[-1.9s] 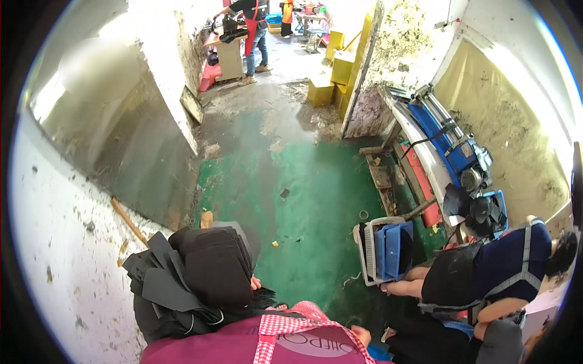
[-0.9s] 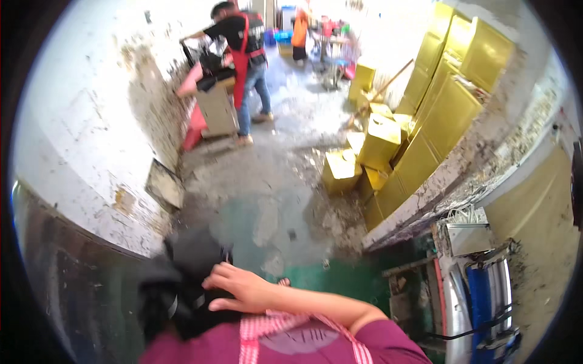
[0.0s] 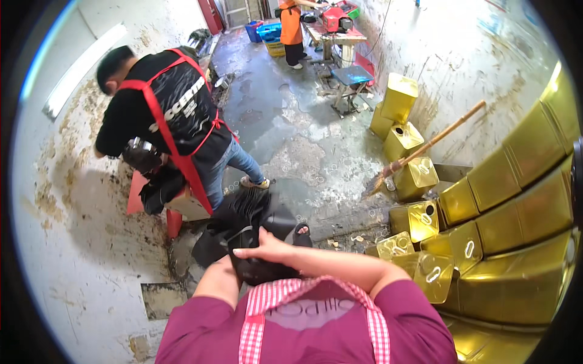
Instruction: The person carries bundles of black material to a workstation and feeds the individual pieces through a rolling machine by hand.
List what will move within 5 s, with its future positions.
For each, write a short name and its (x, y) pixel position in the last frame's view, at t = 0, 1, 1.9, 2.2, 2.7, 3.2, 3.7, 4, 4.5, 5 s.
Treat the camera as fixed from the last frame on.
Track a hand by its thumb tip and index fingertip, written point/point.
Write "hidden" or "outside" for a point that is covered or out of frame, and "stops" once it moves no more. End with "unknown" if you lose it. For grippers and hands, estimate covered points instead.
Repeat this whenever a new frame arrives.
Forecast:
bundle of black material pieces: (223, 241) (308, 70) (314, 48) (313, 43) (278, 39) (276, 56) (277, 63) (273, 63) (272, 42) (295, 25)
bundle of black material pieces: (264, 227) (335, 71) (347, 59) stops
white rubber band: hidden (307, 70) (315, 48) (310, 43) (275, 40) hidden hidden hidden (276, 41) (298, 24)
left hand: (275, 212)/(292, 219) (315, 63)/(323, 69) (317, 42)/(324, 47) (304, 33)/(315, 42) (273, 37)/(280, 42) (268, 53)/(276, 58) (266, 60)/(275, 64) (265, 59)/(273, 66) (272, 37)/(275, 44) (295, 22)/(299, 26)
right hand: (239, 250)/(255, 233) (346, 66)/(340, 69) (338, 58)/(342, 59) (314, 45)/(320, 46) (329, 8)/(334, 6) (349, 6)/(356, 6) (348, 4)/(350, 5) (347, 6)/(351, 5) (289, 34)/(291, 32) (300, 26)/(301, 25)

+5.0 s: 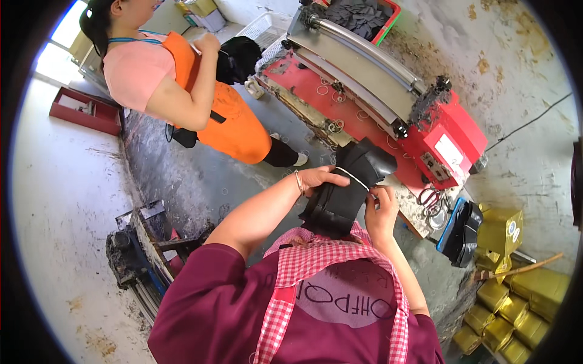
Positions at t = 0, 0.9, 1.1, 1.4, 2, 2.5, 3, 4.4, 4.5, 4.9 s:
bundle of black material pieces: (346, 187) (311, 186) (306, 177) (308, 185) (324, 169) (341, 136) (341, 143) (329, 80) stops
left hand: (346, 182)/(354, 178) (291, 207)/(329, 193) (283, 197)/(314, 192) (287, 204)/(326, 195) (306, 171)/(325, 163) (308, 148)/(309, 138) (311, 156)/(310, 154) (303, 86)/(304, 79) (278, 84)/(288, 78) (294, 75)/(311, 74)
right hand: (371, 194)/(372, 189) (370, 168)/(365, 178) (411, 182)/(416, 183) (344, 154)/(350, 149) (360, 193)/(362, 173) (362, 145)/(367, 138) (341, 44)/(353, 30) (309, 69)/(300, 76) (298, 87)/(287, 86) (294, 113)/(292, 113)

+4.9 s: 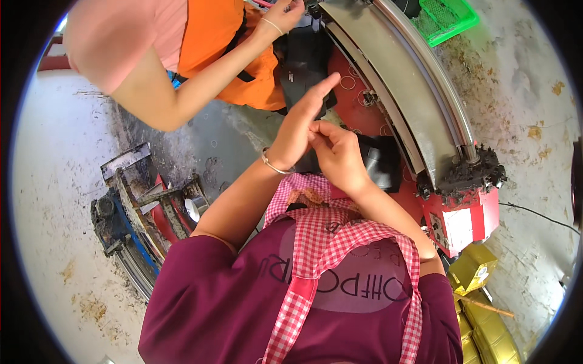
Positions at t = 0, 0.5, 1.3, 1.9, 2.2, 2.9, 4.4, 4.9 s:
left hand: (315, 96)/(341, 86) (349, 161)/(357, 136) (339, 146)/(335, 136) (340, 128)/(324, 138) (333, 137)/(321, 145) (295, 112)/(294, 130) outside outside
right hand: (303, 141)/(300, 137) (310, 156)/(306, 118) (334, 138)/(363, 94) (328, 134)/(367, 94) (323, 140)/(359, 95) (320, 149)/(331, 116) unknown

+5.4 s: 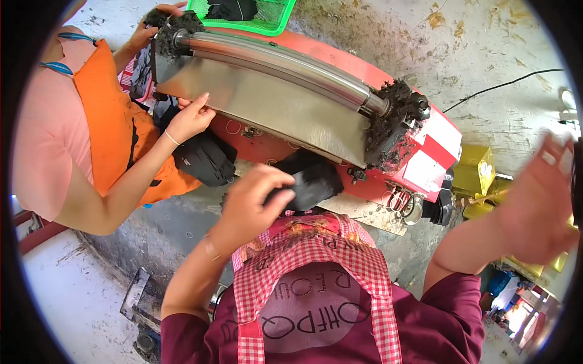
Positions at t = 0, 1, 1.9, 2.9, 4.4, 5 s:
black material piece: hidden (319, 200) (310, 94) (385, 16) (322, 47) hidden
black material piece: hidden hidden hidden hidden (299, 144) (299, 109)
left hand: (279, 205)/(280, 185) (295, 204)/(293, 193) (281, 183)/(273, 175) (367, 181)/(362, 175) (294, 160)/(283, 139) (294, 193)/(280, 179)
right hand: (575, 174)/(557, 118) (367, 63)/(358, 59) (348, 33)/(348, 37) outside (329, 68)/(322, 64) (350, 13)/(345, 12)

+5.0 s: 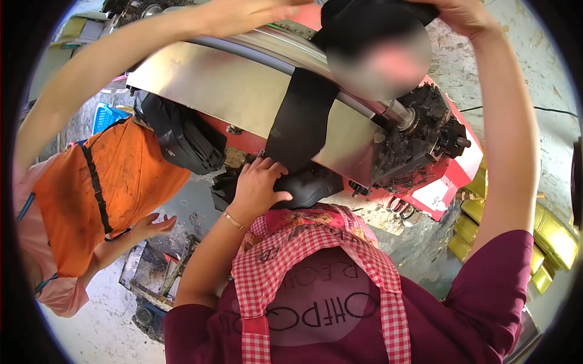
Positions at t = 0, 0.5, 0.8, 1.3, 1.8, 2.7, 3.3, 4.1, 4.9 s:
black material piece: (305, 105) outside (334, 21) hidden hidden hidden hidden hidden hidden
black material piece: hidden hidden (313, 120) (316, 88) (346, 19) hidden hidden hidden hidden
black material piece: hidden hidden hidden hidden (297, 157) (358, 26) (339, 31) hidden hidden
black material piece: hidden hidden hidden hidden hidden hidden (313, 125) (370, 22) hidden
black material piece: hidden hidden hidden hidden hidden hidden hidden (316, 183) (313, 88)
left hand: (291, 188)/(278, 172) (287, 185)/(280, 166) (320, 117)/(292, 86) (292, 195)/(289, 176) (289, 163)/(280, 144) (294, 189)/(297, 178) (318, 126)/(296, 103) (294, 189)/(303, 170) (270, 161)/(257, 135)

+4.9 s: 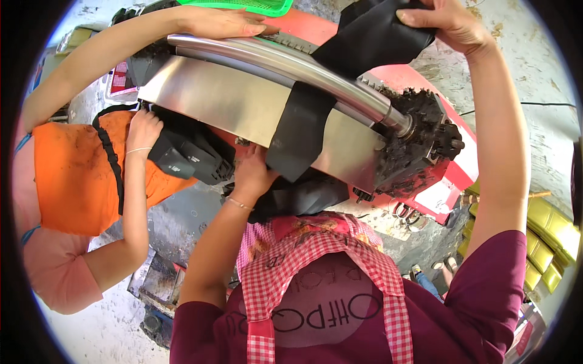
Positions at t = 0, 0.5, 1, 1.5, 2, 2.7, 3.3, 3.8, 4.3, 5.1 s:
black material piece: (314, 100) (328, 68) (339, 42) hidden hidden hidden hidden hidden hidden hidden
black material piece: hidden (284, 218) (309, 157) (320, 115) (372, 41) hidden hidden hidden hidden hidden
black material piece: hidden hidden hidden hidden hidden (315, 107) (355, 34) (337, 49) hidden hidden
black material piece: hidden hidden hidden hidden hidden hidden (315, 195) (305, 133) (356, 48) hidden
left hand: (277, 171)/(263, 147) (291, 234)/(281, 218) (310, 167)/(302, 148) (290, 198)/(280, 176) (293, 191)/(287, 175) (295, 202)/(287, 183) (298, 200)/(306, 177) (300, 177)/(291, 151) (301, 193)/(303, 179) (274, 172)/(264, 164)

